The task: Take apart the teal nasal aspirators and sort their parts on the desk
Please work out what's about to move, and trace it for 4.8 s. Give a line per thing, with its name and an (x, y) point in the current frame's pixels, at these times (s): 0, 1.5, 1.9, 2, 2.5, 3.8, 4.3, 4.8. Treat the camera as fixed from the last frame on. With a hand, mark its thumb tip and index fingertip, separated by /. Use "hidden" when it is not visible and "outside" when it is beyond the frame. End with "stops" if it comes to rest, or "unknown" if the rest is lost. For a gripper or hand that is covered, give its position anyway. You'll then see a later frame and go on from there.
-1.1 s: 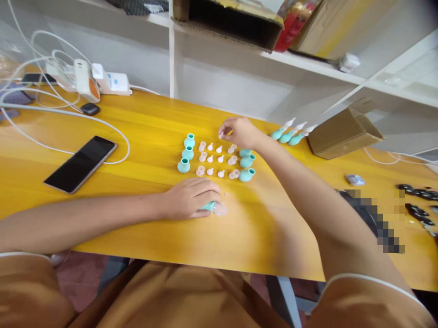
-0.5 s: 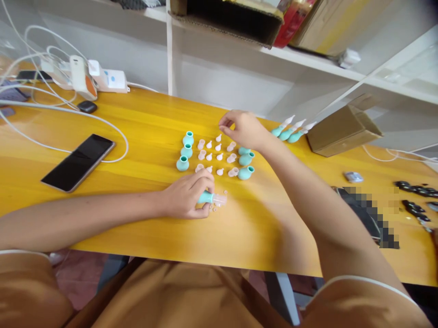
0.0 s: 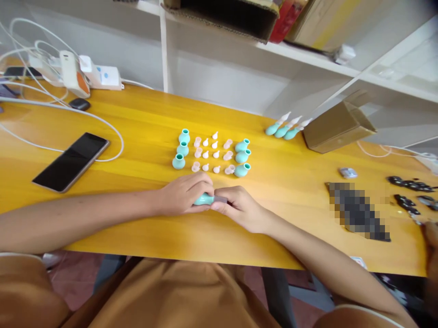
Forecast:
teal aspirator bulb: (203, 200) (206, 218) (207, 202) (205, 198) (201, 205) (240, 135) stops
clear aspirator collar: (220, 200) (228, 135) stops
teal aspirator bulb: (272, 129) (272, 129) (272, 129) (272, 129) (272, 129) hidden (273, 129) (261, 137)
left hand: (214, 207)/(213, 197) (214, 231)/(212, 219) (199, 198)/(200, 195) (196, 194)/(197, 192) (199, 220)/(198, 199) (205, 219)/(200, 226) (205, 219)/(200, 227) (205, 202)/(205, 195)
right hand: (209, 208)/(224, 213) (215, 136)/(231, 135) (229, 110)/(242, 136) (212, 180)/(235, 176) (187, 228)/(212, 210) (252, 111)/(257, 124) (282, 111)/(276, 120) (318, 104)/(284, 113)

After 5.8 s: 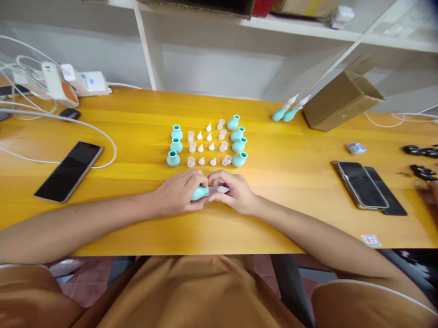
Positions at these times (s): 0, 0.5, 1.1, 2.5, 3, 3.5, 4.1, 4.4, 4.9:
clear aspirator collar: (213, 190) (212, 190) (213, 187) hidden hidden hidden (224, 186) (211, 179) (218, 187)
white aspirator tip: (223, 190) (221, 189) (220, 185) (310, 301) (308, 287) (305, 273) (237, 183) (222, 185) hidden
left hand: (205, 196)/(206, 189) (208, 194)/(205, 187) (204, 189)/(203, 185) outside unknown
right hand: (206, 201)/(207, 186) (203, 208)/(206, 186) (221, 180)/(210, 180) (247, 217)/(247, 232) (249, 206)/(247, 221) (247, 175)/(255, 213) (246, 161)/(238, 191) (234, 174)/(218, 191) (216, 199)/(217, 189)

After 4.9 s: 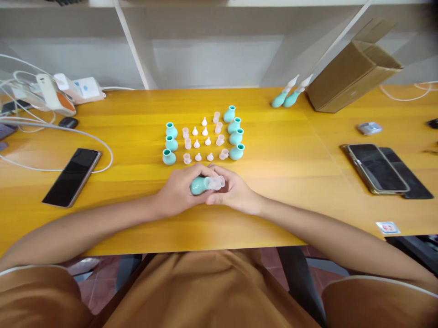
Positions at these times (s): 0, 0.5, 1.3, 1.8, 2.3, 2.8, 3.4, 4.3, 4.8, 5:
teal aspirator bulb: (198, 186) (200, 191) (202, 188) (201, 182) (197, 177) (198, 184) (215, 204) (218, 205) (192, 153) (178, 132)
clear aspirator collar: (214, 183) (217, 193) (220, 188) (217, 179) (213, 172) (214, 184) (224, 211) (226, 208) (194, 146) (184, 129)
left hand: (218, 192)/(212, 182) (215, 200)/(216, 192) (205, 194)/(211, 187) (205, 188)/(206, 183) (206, 182)/(206, 175) (211, 186)/(210, 183) (211, 197)/(215, 199) (212, 209)/(213, 202) (194, 158)/(189, 148) (186, 136)/(179, 135)
right hand: (208, 196)/(212, 186) (202, 207)/(218, 193) (214, 197)/(211, 189) (211, 196)/(214, 185) (217, 168)/(218, 167) (211, 194)/(211, 179) (214, 184)/(210, 176) (197, 121)/(191, 122) (175, 142)/(213, 158) (163, 105)/(202, 135)

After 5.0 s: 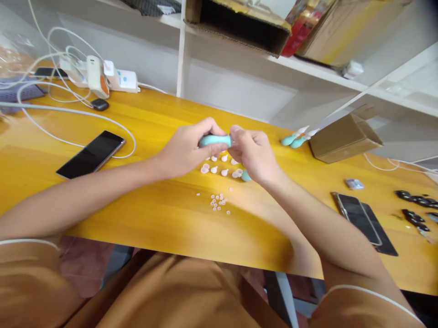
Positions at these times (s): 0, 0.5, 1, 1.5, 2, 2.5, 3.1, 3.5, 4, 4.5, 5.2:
teal aspirator bulb: (214, 141) (194, 104) (195, 127) (195, 129) (196, 129) stops
clear aspirator collar: (233, 142) (221, 138) (214, 136) (209, 134) stops
teal aspirator bulb: (287, 140) (287, 140) (287, 140) (287, 140) (287, 140) (288, 140) (269, 140) (204, 186) (202, 190) hidden hidden
clear aspirator collar: (296, 135) (296, 135) (296, 135) (296, 135) (296, 135) (292, 132) (283, 124) (213, 185) (216, 194) stops
white aspirator tip: (302, 129) (302, 129) (302, 129) (302, 129) (302, 129) (300, 125) (293, 116) (221, 183) (225, 195) (225, 200) (222, 196)
left hand: (226, 147)/(218, 145) (199, 100)/(195, 100) (194, 125)/(195, 123) (194, 126)/(195, 124) (196, 128)/(196, 125) (199, 126)/(194, 125) (244, 90)/(230, 99) (213, 189)/(214, 179) (214, 197)/(212, 200) (217, 200)/(213, 205) (215, 196)/(211, 200)
right hand: (225, 118)/(239, 150) (210, 118)/(219, 127) (196, 134)/(207, 134) (209, 119)/(223, 123) (317, 128)/(305, 130) (304, 136)/(295, 130) (307, 123)/(285, 112) (231, 183)/(220, 181) (212, 202)/(223, 202) (206, 210)/(219, 205) (205, 210)/(216, 200)

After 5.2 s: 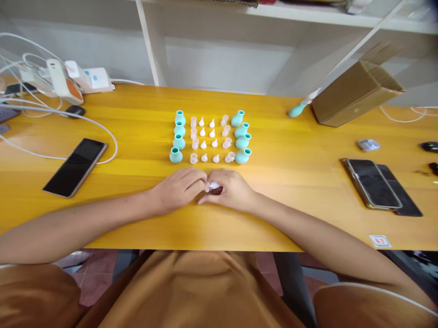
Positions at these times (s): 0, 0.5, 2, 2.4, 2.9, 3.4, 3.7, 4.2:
teal aspirator bulb: hidden hidden (191, 193) (195, 198) (196, 195) (193, 187) (195, 187) (186, 184)
clear aspirator collar: (208, 187) (208, 186) (207, 194) (206, 199) (206, 196) (204, 187) (204, 187) (200, 186)
white aspirator tip: (214, 186) (214, 185) hidden hidden hidden hidden hidden (216, 161)
left hand: (205, 188)/(203, 191) (203, 187)/(202, 191) (209, 203)/(212, 193) (205, 205)/(215, 198) (205, 198)/(212, 192) (203, 189)/(209, 184) (204, 190)/(209, 184) (199, 186)/(203, 182)
right hand: (196, 203)/(209, 191) (196, 199)/(208, 190) (195, 213)/(203, 177) (206, 223)/(207, 184) (211, 212)/(205, 181) (209, 200)/(209, 179) (210, 200)/(209, 178) (215, 168)/(208, 158)

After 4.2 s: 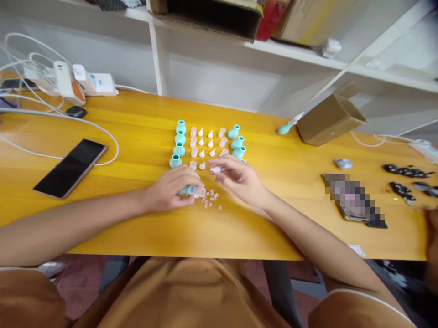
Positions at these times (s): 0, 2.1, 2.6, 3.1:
teal aspirator bulb: (186, 190) (186, 177) (188, 183) (192, 176)
clear aspirator collar: (200, 191) hidden hidden (214, 124)
white aspirator tip: (216, 169) (207, 126) stops
left hand: (198, 192)/(203, 188) (197, 178)/(192, 174) (193, 189)/(192, 179) (203, 192)/(188, 173)
right hand: (214, 175)/(208, 165) (215, 105)/(226, 121) unknown

